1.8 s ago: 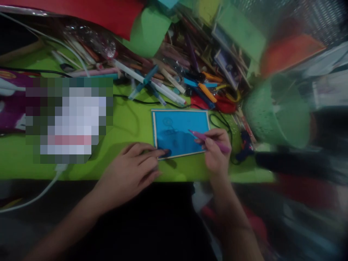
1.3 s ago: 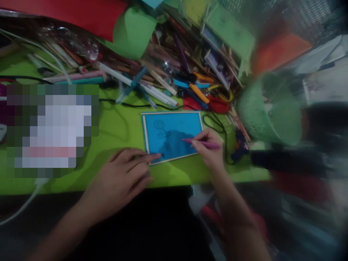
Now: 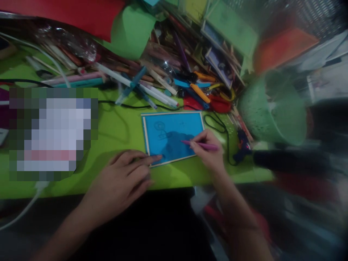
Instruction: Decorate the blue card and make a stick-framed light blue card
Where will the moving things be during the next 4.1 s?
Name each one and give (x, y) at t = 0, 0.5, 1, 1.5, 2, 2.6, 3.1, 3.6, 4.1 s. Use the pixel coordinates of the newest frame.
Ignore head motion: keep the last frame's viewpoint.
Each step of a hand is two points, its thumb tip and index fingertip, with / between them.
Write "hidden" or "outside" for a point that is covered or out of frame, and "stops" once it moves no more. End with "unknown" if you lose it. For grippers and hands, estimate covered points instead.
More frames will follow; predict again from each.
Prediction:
pink pen: (201, 145) (201, 145) (202, 145) (200, 146) (200, 146) (207, 145) (195, 155) (184, 156) (172, 166)
left hand: (150, 178)/(148, 179) (151, 178)/(148, 179) (150, 178)/(147, 181) (151, 178)/(148, 179) (151, 178)/(147, 179) (150, 177)/(147, 180) (140, 150)/(153, 149) (146, 155)/(154, 152) (148, 164)/(160, 154)
right hand: (190, 142)/(194, 143) (191, 142)/(195, 143) (192, 142)/(196, 144) (189, 143)/(194, 145) (190, 144)/(195, 145) (196, 142)/(201, 141) (197, 153)/(194, 149) (177, 155)/(180, 154) (170, 165)/(173, 163)

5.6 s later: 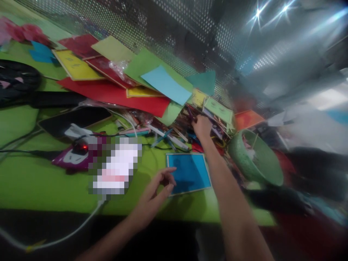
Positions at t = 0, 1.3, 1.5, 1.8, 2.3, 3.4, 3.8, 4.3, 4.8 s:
purple pen: (192, 116) (202, 198) (208, 211) (213, 213) (219, 179) (207, 178) (207, 179) (209, 177) (209, 177)
left hand: (171, 183)/(174, 171) (189, 193)/(202, 187) (188, 203)/(191, 196) (193, 213)/(184, 213) (185, 208)/(180, 210) stops
right hand: (194, 121)/(195, 121) (201, 204)/(192, 189) (232, 218)/(198, 192) (214, 208)/(206, 213) (212, 178)/(212, 177) (198, 177)/(202, 178) (198, 177)/(202, 178) (201, 175)/(204, 177) (201, 174)/(204, 176)

